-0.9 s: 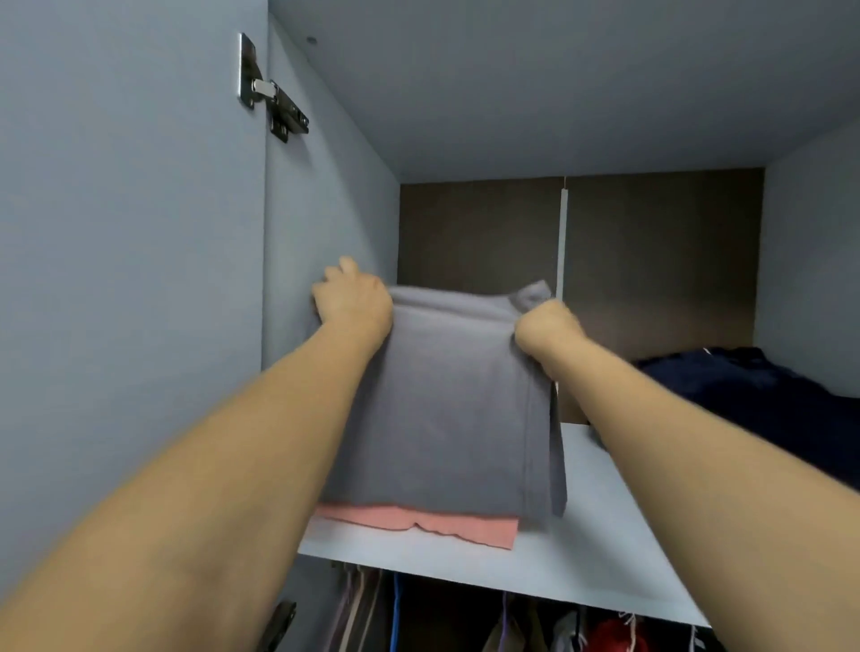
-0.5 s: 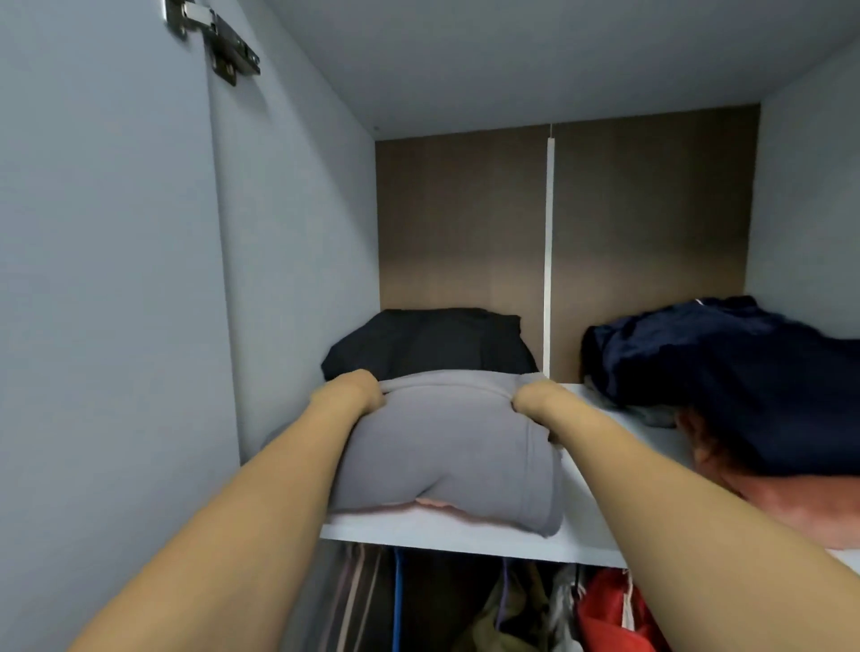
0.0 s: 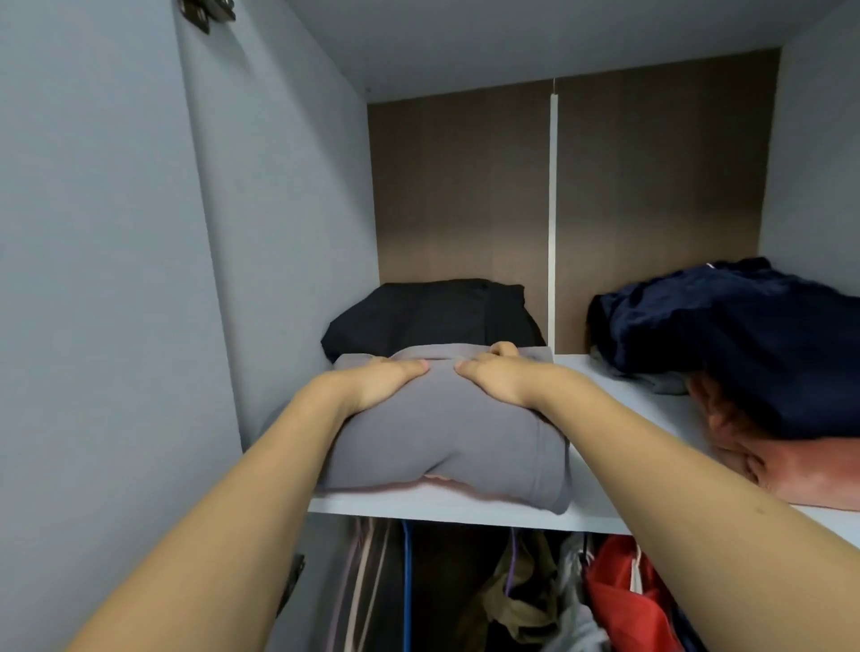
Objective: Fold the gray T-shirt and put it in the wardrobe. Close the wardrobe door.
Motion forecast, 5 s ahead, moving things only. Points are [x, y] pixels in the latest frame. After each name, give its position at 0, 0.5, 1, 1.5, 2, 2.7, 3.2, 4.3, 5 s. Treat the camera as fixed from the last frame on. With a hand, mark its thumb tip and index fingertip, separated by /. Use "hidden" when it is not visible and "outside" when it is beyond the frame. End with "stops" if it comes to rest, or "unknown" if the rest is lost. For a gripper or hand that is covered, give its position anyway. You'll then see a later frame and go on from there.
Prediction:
plain white wardrobe door: [107, 296] [107, 296] [107, 296] outside outside [429, 588] [419, 545] outside outside
left hand: [427, 358]/[411, 375] [341, 351]/[333, 355] outside unknown
right hand: [456, 359]/[474, 356] [445, 322]/[438, 279] outside unknown

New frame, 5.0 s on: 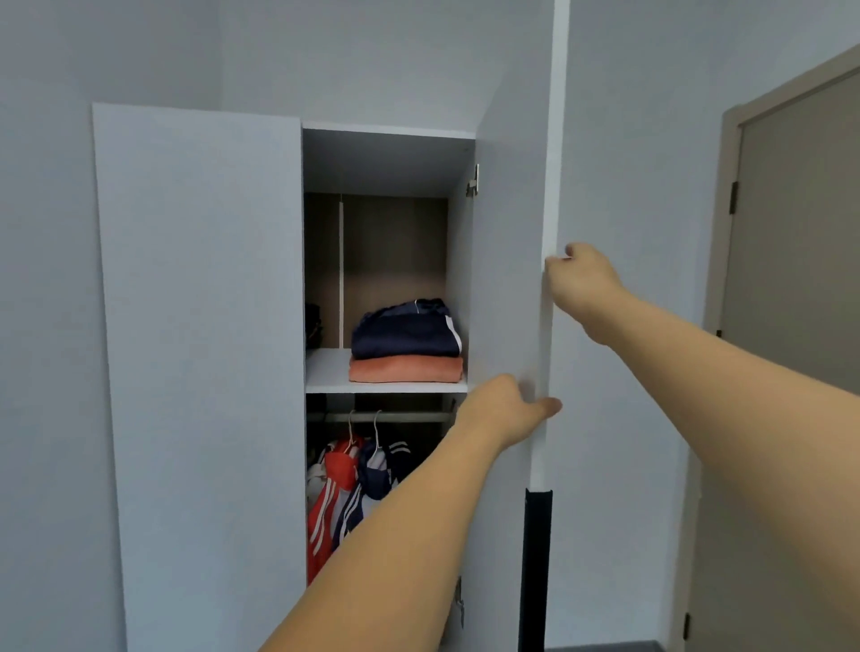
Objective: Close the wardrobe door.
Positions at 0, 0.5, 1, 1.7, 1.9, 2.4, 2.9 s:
white wardrobe door with black handle: [508, 457] [476, 464] [425, 435] [407, 395] [408, 388] [403, 380] [388, 375]
left hand: [559, 400]/[514, 393] [504, 395]/[481, 400] [378, 390]/[360, 325] [310, 363]/[293, 307] [311, 361]/[295, 307] stops
right hand: [555, 266]/[548, 272] [523, 280]/[493, 267] [405, 318]/[394, 280] [336, 368]/[340, 304] [334, 366]/[340, 304] [339, 361]/[343, 306] [338, 360]/[342, 306]

